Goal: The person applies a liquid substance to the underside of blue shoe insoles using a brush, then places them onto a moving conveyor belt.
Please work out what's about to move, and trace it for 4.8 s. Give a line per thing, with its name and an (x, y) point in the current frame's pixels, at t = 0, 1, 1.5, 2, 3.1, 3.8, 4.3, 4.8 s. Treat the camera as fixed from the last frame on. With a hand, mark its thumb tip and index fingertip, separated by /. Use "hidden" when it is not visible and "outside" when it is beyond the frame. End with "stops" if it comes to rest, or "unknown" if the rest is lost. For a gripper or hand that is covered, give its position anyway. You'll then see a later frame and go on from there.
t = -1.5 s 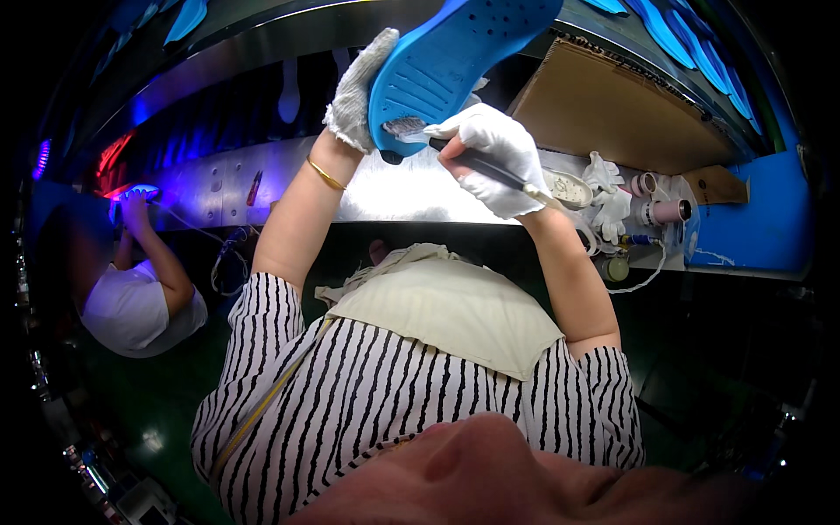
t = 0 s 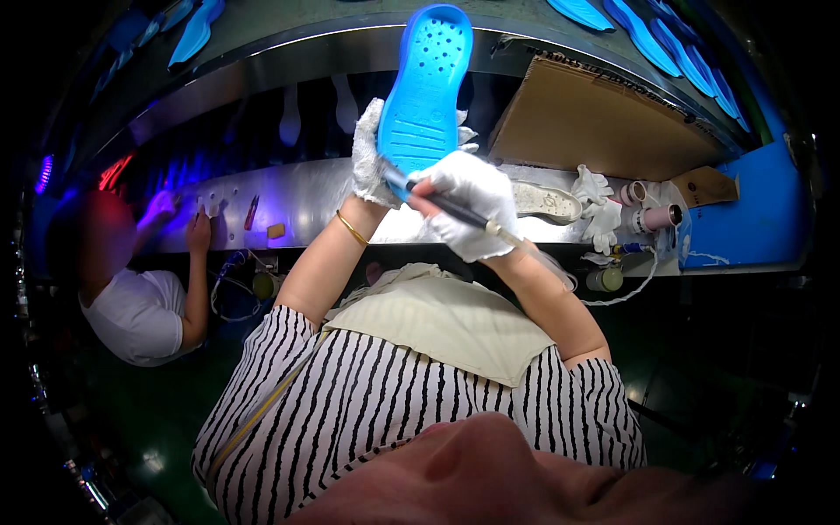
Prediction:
blue shoe insole: (424, 98) (422, 134) (314, 34) (256, 1) stops
blue shoe insole: hidden hidden (191, 29) (191, 29) (370, 190) (434, 175) (414, 175) (408, 154)
black-handled brush with feed tube: (449, 207) (490, 175) (526, 145) (501, 139) (500, 159) (471, 147) (442, 202) (473, 193)
left hand: (375, 100)/(445, 99) (379, 117)/(434, 122) (261, 31)/(348, 15) (242, 27)/(251, 19) (318, 101)/(391, 103) (376, 121)/(434, 114) (357, 119)/(426, 116) (352, 137)/(426, 131)
right hand: (422, 197)/(430, 190) (468, 177)/(470, 170) (503, 153)/(507, 144) (481, 146)/(488, 135) (479, 155)/(494, 141) (443, 142)/(458, 132) (428, 195)/(435, 186) (447, 202)/(453, 191)

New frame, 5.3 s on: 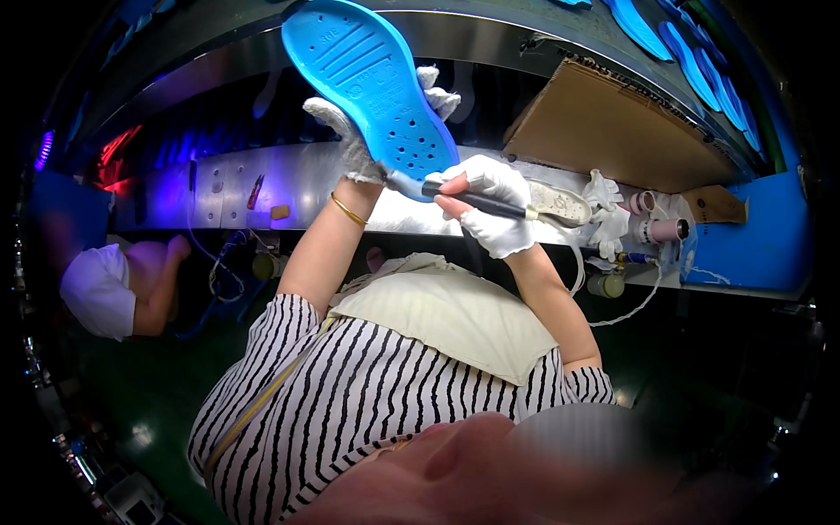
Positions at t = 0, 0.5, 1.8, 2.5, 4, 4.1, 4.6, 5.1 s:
blue shoe insole: (371, 94) (436, 94) (389, 145) (441, 165) (441, 73) (439, 69) (429, 64) (441, 72)
black-handled brush with feed tube: (470, 199) (479, 192) (519, 155) (521, 133) (501, 166) (478, 181) (500, 166) (496, 202)
left hand: (297, 113)/(412, 59) (369, 101)/(458, 80) (373, 84)/(430, 100) (415, 108)/(464, 128) (369, 77)/(456, 64) (367, 73)/(454, 58) (354, 65)/(437, 49) (379, 53)/(453, 60)
right hand: (442, 203)/(449, 190) (458, 207)/(461, 196) (496, 154)/(508, 144) (487, 127)/(503, 120) (469, 171)/(480, 160) (457, 178)/(468, 170) (469, 173)/(479, 164) (474, 212)/(478, 199)

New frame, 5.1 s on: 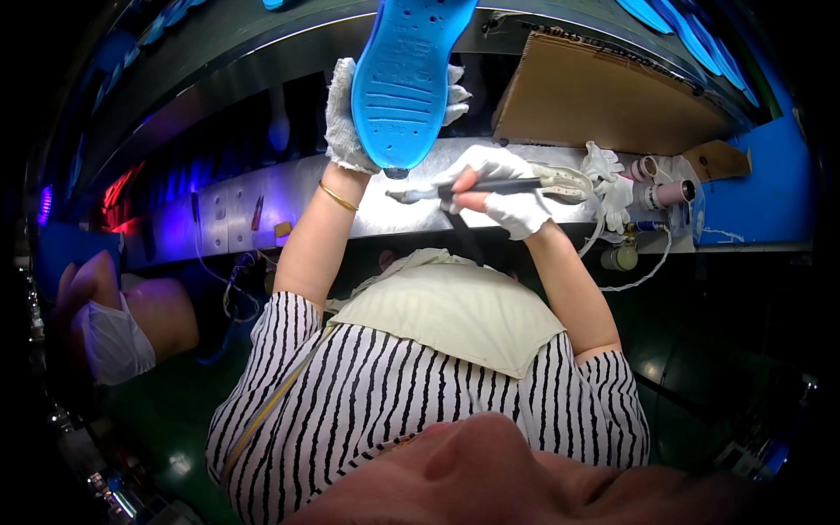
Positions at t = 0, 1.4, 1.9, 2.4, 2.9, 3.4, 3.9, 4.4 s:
blue shoe insole: (407, 68) (471, 130) (460, 91) (479, 122) (471, 129) (475, 129) (466, 151) (261, 4)
black-handled brush with feed tube: (479, 188) (516, 149) (505, 169) (571, 105) (530, 196) (532, 198) (550, 145) (557, 163)
left hand: (342, 62)/(417, 54) (458, 78)/(465, 104) (410, 77)/(476, 86) (427, 98)/(486, 111) (430, 100)/(482, 117) (441, 95)/(486, 115) (422, 116)/(477, 133) (228, 21)/outside
right hand: (459, 202)/(461, 187) (496, 172)/(493, 162) (476, 172)/(478, 162) (543, 101)/(549, 93) (503, 204)/(506, 191) (520, 203)/(516, 191) (527, 144)/(535, 139) (548, 159)/(558, 155)

